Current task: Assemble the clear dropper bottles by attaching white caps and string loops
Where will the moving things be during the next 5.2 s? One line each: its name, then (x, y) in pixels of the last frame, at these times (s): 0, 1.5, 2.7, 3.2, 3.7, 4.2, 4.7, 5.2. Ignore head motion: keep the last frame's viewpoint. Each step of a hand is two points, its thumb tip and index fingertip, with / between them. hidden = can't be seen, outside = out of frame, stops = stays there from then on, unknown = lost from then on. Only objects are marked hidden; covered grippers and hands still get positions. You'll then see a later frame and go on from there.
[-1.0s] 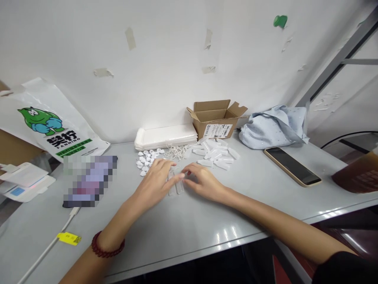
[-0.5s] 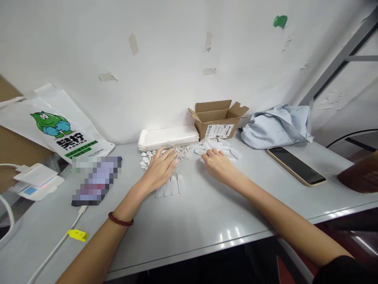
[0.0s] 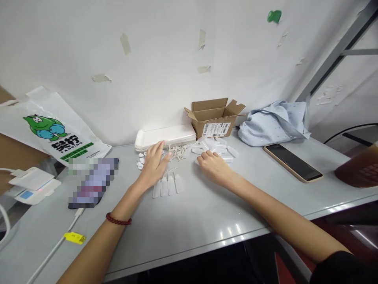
clear dropper bottle: hidden (189, 158) (186, 163) (188, 167) (186, 170) (186, 170) (185, 170) (185, 180)
white needle cap: hidden (184, 155) (182, 156) (184, 160) (184, 160) (185, 162) (184, 163) (183, 170)
left hand: (169, 152)/(167, 141) (189, 180)/(191, 160) (182, 174)/(186, 159) (182, 173)/(186, 162) (186, 175)/(188, 162) (186, 175)/(188, 164) (186, 176)/(187, 161) (185, 185)/(184, 169)
right hand: (207, 163)/(202, 165) (192, 163)/(186, 152) (188, 164)/(186, 159) (188, 164)/(186, 161) (187, 164)/(183, 163) (185, 167)/(184, 165) (184, 171)/(182, 165) (184, 175)/(185, 179)

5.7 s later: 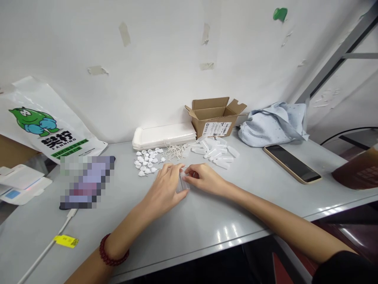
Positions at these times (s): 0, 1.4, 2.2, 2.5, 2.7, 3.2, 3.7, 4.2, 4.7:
clear dropper bottle: hidden hidden hidden (190, 149) (192, 147) (182, 162) (183, 161) (189, 159) (184, 164)
left hand: (185, 188)/(186, 168) (178, 163)/(180, 159) (170, 151)/(173, 146) (161, 146)/(166, 140) (165, 154)/(168, 148) (177, 166)/(181, 157) (182, 170)/(183, 157) (185, 177)/(191, 160) (184, 173)/(186, 157)
right hand: (184, 178)/(185, 178) (192, 160)/(183, 154) (189, 160)/(188, 158) (192, 159)/(190, 158) (199, 152)/(194, 153) (189, 165)/(188, 163) (190, 164)/(189, 157) (190, 164)/(187, 153) (187, 165)/(184, 158)

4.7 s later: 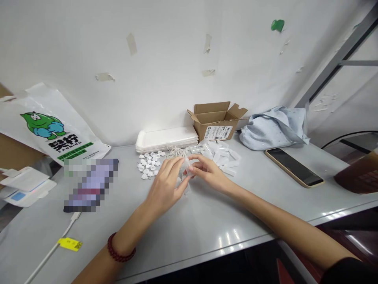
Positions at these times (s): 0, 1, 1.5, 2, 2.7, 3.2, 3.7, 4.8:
clear dropper bottle: (187, 166) (186, 173) (188, 176) (189, 176) (190, 176) (193, 182) stops
white needle cap: (185, 159) (183, 163) (185, 166) (187, 167) (189, 167) (190, 174) stops
left hand: (187, 175)/(189, 160) (186, 179)/(191, 165) (189, 182)/(193, 164) (189, 182)/(190, 170) (193, 182)/(190, 168) (194, 188)/(194, 175) (191, 189)/(195, 177) (176, 166)/(179, 167)

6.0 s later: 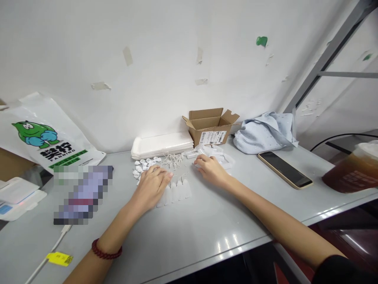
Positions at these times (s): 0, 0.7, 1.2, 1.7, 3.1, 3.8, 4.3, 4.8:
left hand: (171, 174)/(171, 182) (167, 170)/(165, 158) (169, 173)/(164, 157) (170, 175)/(169, 163) (177, 173)/(176, 169) (178, 173)/(181, 176) (183, 180)/(182, 175) (181, 173)/(181, 173)
right hand: (200, 167)/(195, 165) (201, 168)/(194, 166) (199, 168)/(191, 164) (198, 169)/(190, 165) (185, 183)/(182, 171) (187, 181)/(184, 173) (188, 183)/(180, 177) (189, 178)/(185, 171)

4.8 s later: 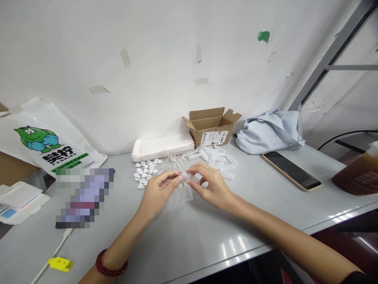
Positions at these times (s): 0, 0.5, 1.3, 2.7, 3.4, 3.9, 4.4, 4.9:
clear dropper bottle: (187, 177) (185, 176) (195, 188) (195, 192) stops
clear dropper bottle: hidden hidden hidden hidden (212, 163) (214, 166) (212, 166) (188, 177)
white needle cap: (182, 175) (180, 173) (192, 180) (192, 182) (192, 182) (192, 182) (192, 182) hidden
white needle cap: hidden hidden hidden hidden (161, 164) (161, 166) (168, 170) (178, 174)
left hand: (181, 176)/(182, 176) (179, 178)/(176, 168) (194, 195)/(194, 177) (154, 164)/(161, 165) (164, 165)/(167, 169) (164, 167)/(162, 164) (170, 170)/(168, 168) (178, 175)/(178, 174)
right hand: (190, 181)/(185, 174) (188, 180)/(185, 175) (196, 182)/(197, 186) (209, 164)/(206, 165) (220, 165)/(215, 164) (224, 166)/(215, 165) (218, 169)/(210, 167) (193, 181)/(189, 176)

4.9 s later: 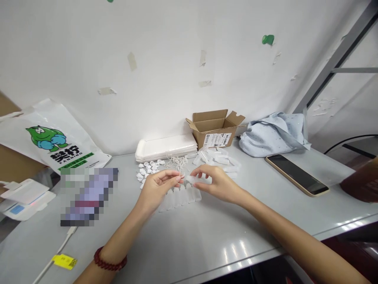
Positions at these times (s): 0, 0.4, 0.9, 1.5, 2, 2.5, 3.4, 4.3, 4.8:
clear dropper bottle: (191, 179) (190, 182) (190, 183) (191, 178) (196, 186) (201, 192) stops
white needle cap: (181, 176) (184, 180) (184, 181) (187, 173) (194, 178) (199, 182) stops
left hand: (181, 177)/(181, 175) (185, 180)/(185, 179) (185, 183)/(184, 181) (185, 187)/(190, 173) (195, 195)/(199, 184) (200, 199)/(202, 188) (196, 189)/(194, 180) (164, 176)/(171, 176) (175, 179)/(180, 176)
right hand: (196, 183)/(192, 178) (192, 186)/(189, 181) (190, 188)/(185, 177) (190, 184)/(191, 179) (194, 185)/(199, 183) (202, 188)/(206, 190) (203, 185)/(207, 190) (215, 168)/(205, 167) unknown

